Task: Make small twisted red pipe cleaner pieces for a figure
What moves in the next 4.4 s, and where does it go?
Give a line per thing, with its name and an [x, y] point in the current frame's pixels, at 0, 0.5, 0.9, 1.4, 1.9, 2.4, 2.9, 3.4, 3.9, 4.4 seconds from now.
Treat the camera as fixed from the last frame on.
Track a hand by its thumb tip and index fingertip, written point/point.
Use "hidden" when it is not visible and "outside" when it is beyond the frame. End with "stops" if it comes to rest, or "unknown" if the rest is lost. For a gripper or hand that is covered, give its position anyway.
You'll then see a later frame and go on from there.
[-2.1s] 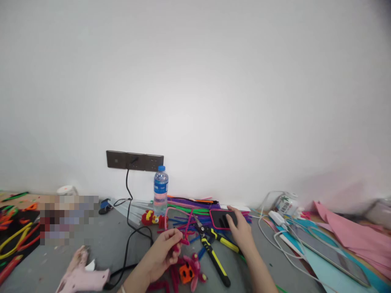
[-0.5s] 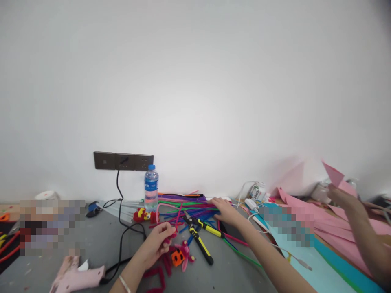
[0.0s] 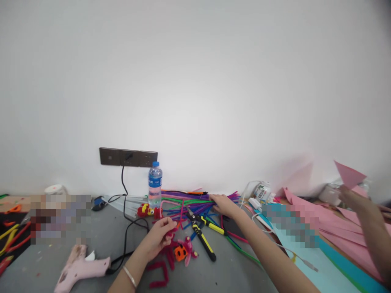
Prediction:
bundle of green, purple and pink pipe cleaners: [200, 203] [205, 203] [225, 166] [207, 204] [197, 205] [182, 210] [161, 214] [81, 210] [72, 212] [78, 211]
bunch of short red pipe cleaner pieces: [172, 231] [171, 231] [171, 232] [171, 232] [168, 234] [168, 239] [152, 228] [46, 225] [57, 214] [166, 224]
left hand: [178, 222]/[168, 229] [177, 222]/[167, 228] [178, 222]/[169, 229] [178, 222]/[172, 226] [177, 221]/[176, 225] [181, 224]/[182, 220] [153, 202]/[155, 215] [67, 199]/[68, 198] [60, 199]/[64, 201] [171, 207]/[171, 212]
right hand: [215, 207]/[209, 203] [212, 201]/[212, 195] [241, 175]/[240, 173] [214, 204]/[217, 202] [201, 206]/[200, 208] [187, 218]/[184, 215] [201, 215]/[197, 216] [215, 206]/[214, 209] [211, 205]/[209, 206] [198, 217]/[198, 208]

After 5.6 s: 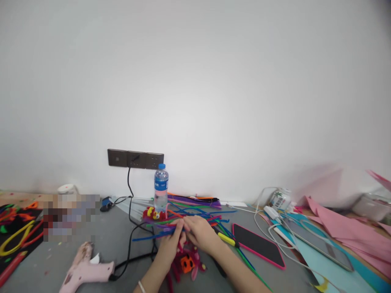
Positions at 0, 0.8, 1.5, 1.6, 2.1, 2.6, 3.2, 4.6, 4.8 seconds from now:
bundle of mostly blue and purple pipe cleaners: [174, 229] [130, 215] [87, 201] [87, 201] [87, 201] hidden hidden hidden hidden
bunch of short red pipe cleaner pieces: [181, 236] [180, 224] [179, 215] [179, 215] [178, 215] [178, 220] [184, 228] [180, 229] [184, 225]
right hand: [187, 230]/[184, 230] [218, 201]/[218, 207] [178, 216]/[178, 211] [181, 214]/[180, 210] [184, 214]/[185, 211] [190, 211]/[190, 210] [185, 224]/[186, 219] [182, 223]/[183, 223] [185, 219]/[189, 221]

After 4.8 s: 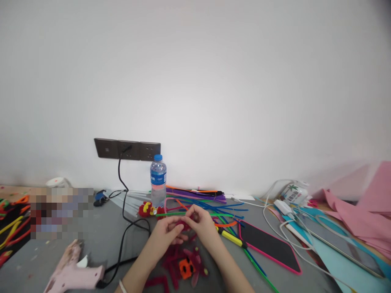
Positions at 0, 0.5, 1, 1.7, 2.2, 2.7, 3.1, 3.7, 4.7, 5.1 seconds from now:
bunch of short red pipe cleaner pieces: [182, 225] [186, 229] [186, 234] [186, 226] [181, 226] [180, 226] [177, 227] [175, 233] [162, 226] [166, 226]
left hand: [189, 226]/[187, 221] [189, 225]/[189, 229] [188, 223]/[190, 230] [190, 226]/[190, 224] [180, 220]/[180, 220] [181, 219]/[181, 219] [188, 223]/[188, 231] [180, 214]/[184, 224] [163, 209]/[164, 214] [164, 210]/[170, 205]
right hand: [183, 217]/[188, 219] [183, 218]/[191, 223] [184, 213]/[189, 221] [191, 208]/[185, 217] [184, 220]/[182, 218] [182, 216]/[184, 213] [182, 216]/[185, 213] [187, 221]/[187, 216] [186, 247]/[175, 247] [180, 217]/[186, 218]

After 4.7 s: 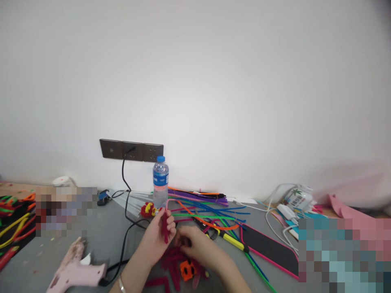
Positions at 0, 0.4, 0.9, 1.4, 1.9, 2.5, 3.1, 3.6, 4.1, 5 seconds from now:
bunch of short red pipe cleaner pieces: [165, 226] [168, 227] [160, 232] [164, 229] [162, 235] [162, 232] [170, 224] [158, 230] [165, 223] [160, 224]
left hand: [166, 209]/[167, 215] [167, 211]/[173, 206] [163, 212]/[163, 210] [166, 212]/[169, 209] [165, 211]/[166, 209] [164, 207]/[169, 213] [179, 212]/[176, 221] [164, 208]/[162, 211] [176, 212]/[171, 223] [169, 207]/[168, 216]
right hand: [187, 248]/[177, 247] [182, 218]/[188, 219] [174, 247]/[175, 244] [178, 225]/[183, 224] [183, 246]/[175, 232] [181, 243]/[175, 236] [177, 223]/[180, 213] [177, 252]/[166, 254] [179, 226]/[183, 220] [183, 225]/[184, 223]

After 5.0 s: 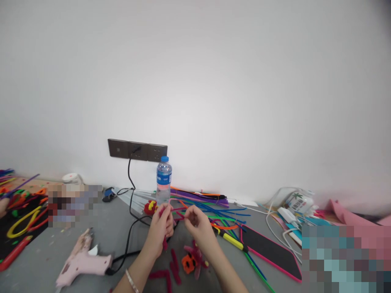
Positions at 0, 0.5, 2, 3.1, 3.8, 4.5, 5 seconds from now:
bunch of short red pipe cleaner pieces: [163, 220] [164, 224] [162, 227] [160, 220] [170, 217] [152, 212] [165, 216]
left hand: [173, 204]/[171, 212] [170, 208]/[167, 206] [169, 200]/[166, 215] [168, 201]/[166, 216] [183, 214]/[178, 220] [162, 200]/[158, 208] [175, 207]/[175, 210]
right hand: [185, 222]/[185, 220] [176, 251]/[179, 251] [174, 282]/[174, 271] [161, 278]/[160, 276] [177, 219]/[182, 227] outside/[153, 291] [197, 235]/[199, 233]

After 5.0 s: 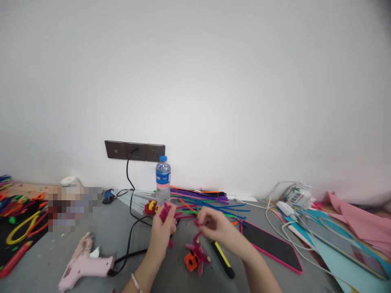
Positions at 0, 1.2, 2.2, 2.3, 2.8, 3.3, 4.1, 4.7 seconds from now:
bunch of short red pipe cleaner pieces: [166, 216] [173, 242] [178, 261] stops
long red pipe cleaner: [186, 217] [186, 217] [186, 217] [186, 217] [188, 218] [185, 222] [197, 210] [197, 213]
left hand: [175, 206]/[175, 209] [187, 245]/[181, 242] [182, 225]/[182, 233] [182, 222]/[181, 230] [181, 217]/[180, 220] [186, 226]/[181, 232] [189, 229]/[184, 233] [191, 234]/[182, 240]
right hand: [197, 232]/[200, 231] [196, 219]/[190, 215] [208, 227]/[201, 227] [207, 231]/[199, 230] [199, 215]/[193, 219] [191, 222]/[185, 228] [188, 215]/[188, 217] [188, 222]/[190, 224]

